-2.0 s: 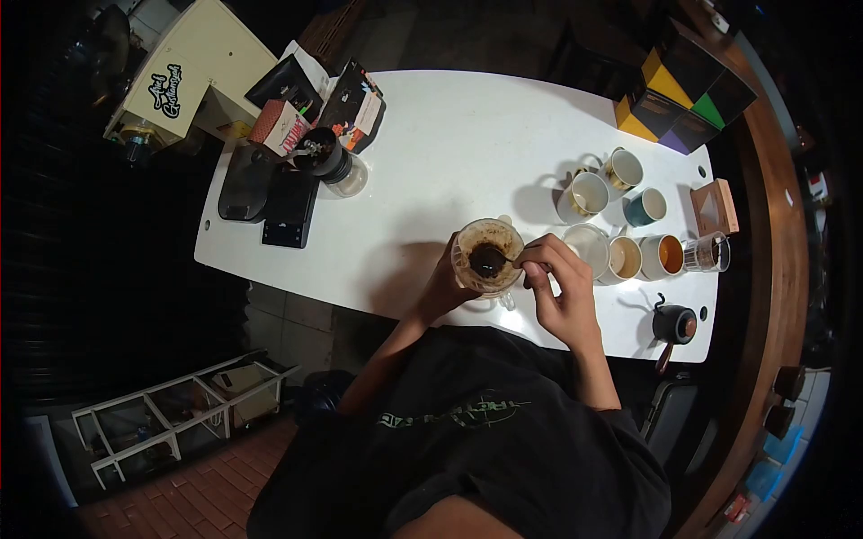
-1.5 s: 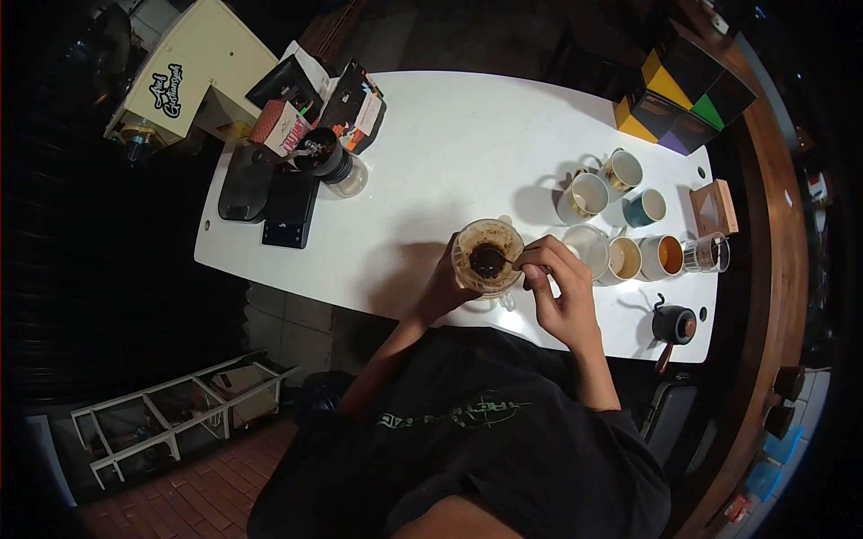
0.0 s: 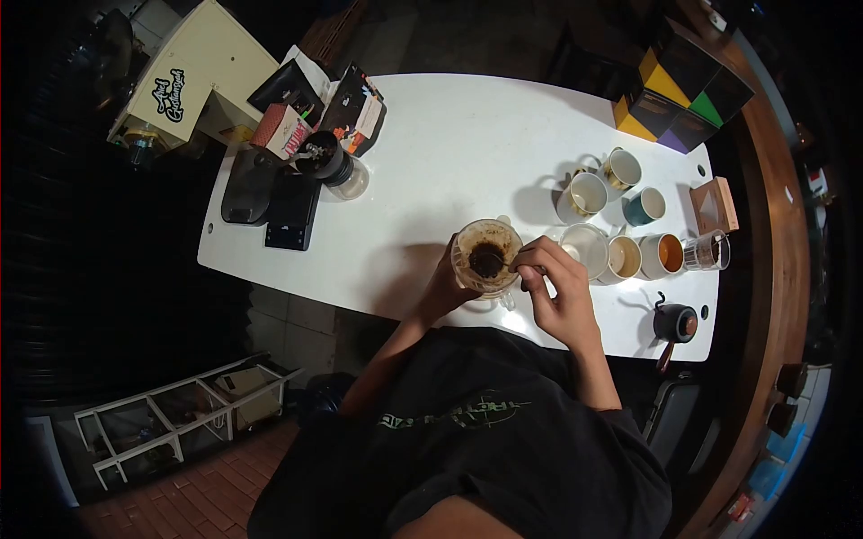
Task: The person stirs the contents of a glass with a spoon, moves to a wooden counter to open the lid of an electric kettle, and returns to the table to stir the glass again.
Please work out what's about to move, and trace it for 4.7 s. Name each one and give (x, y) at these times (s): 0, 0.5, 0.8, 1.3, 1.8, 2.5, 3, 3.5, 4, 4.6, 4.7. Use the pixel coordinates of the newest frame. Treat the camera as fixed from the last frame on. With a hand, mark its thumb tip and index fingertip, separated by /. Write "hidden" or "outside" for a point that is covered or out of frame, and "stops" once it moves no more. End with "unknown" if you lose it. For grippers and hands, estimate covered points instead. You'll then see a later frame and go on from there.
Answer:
right hand: (519, 269)/(519, 267) (519, 273)/(519, 271) (519, 272)/(519, 270) (516, 259)/(518, 257) (516, 262)/(517, 258) (518, 280)/(517, 273) (503, 282)/(502, 276) (516, 294)/(513, 288) (530, 294)/(524, 281) (508, 281)/(507, 275) (502, 279)/(502, 273)

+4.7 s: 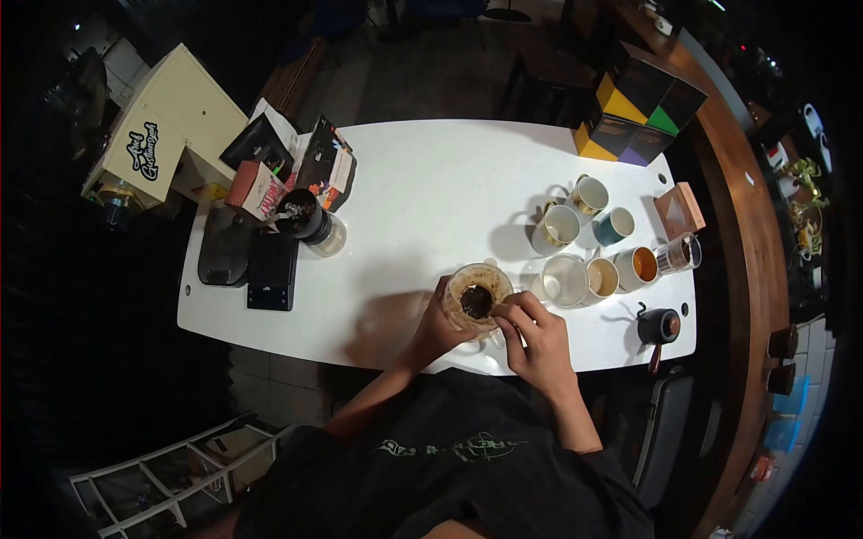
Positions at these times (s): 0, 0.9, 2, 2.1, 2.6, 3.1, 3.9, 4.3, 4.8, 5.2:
right hand: (498, 321)/(497, 316) (513, 319)/(508, 317) (513, 312)/(509, 309) (514, 311)/(509, 310) (504, 315)/(502, 311) (512, 314)/(508, 308) (503, 319)/(501, 314) (508, 318)/(504, 314) stops

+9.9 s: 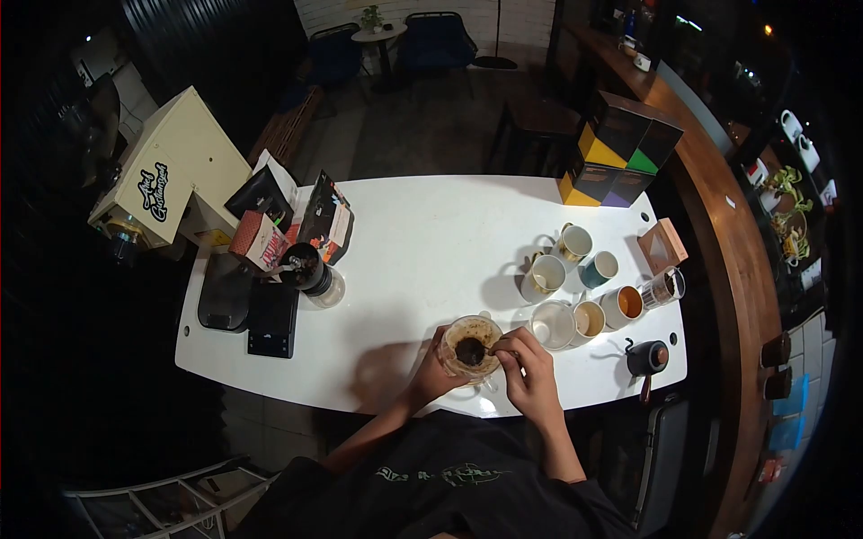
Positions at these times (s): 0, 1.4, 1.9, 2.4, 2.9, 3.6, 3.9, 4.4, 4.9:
metal spoon: (489, 350) (495, 348) (498, 346) (508, 345) (515, 343) (515, 343) (515, 343) (515, 343) hidden
left hand: (484, 374)/(467, 327) (471, 379)/(448, 326) (410, 361)/(413, 351) (407, 378)/(422, 385) (457, 418)/(470, 421) (588, 515)/(565, 503) outside outside outside
right hand: (499, 353)/(496, 352) (509, 345)/(505, 337) (517, 342)/(518, 322) (539, 343)/(543, 330) (526, 375)/(527, 386) (624, 504)/(633, 500) outside unknown

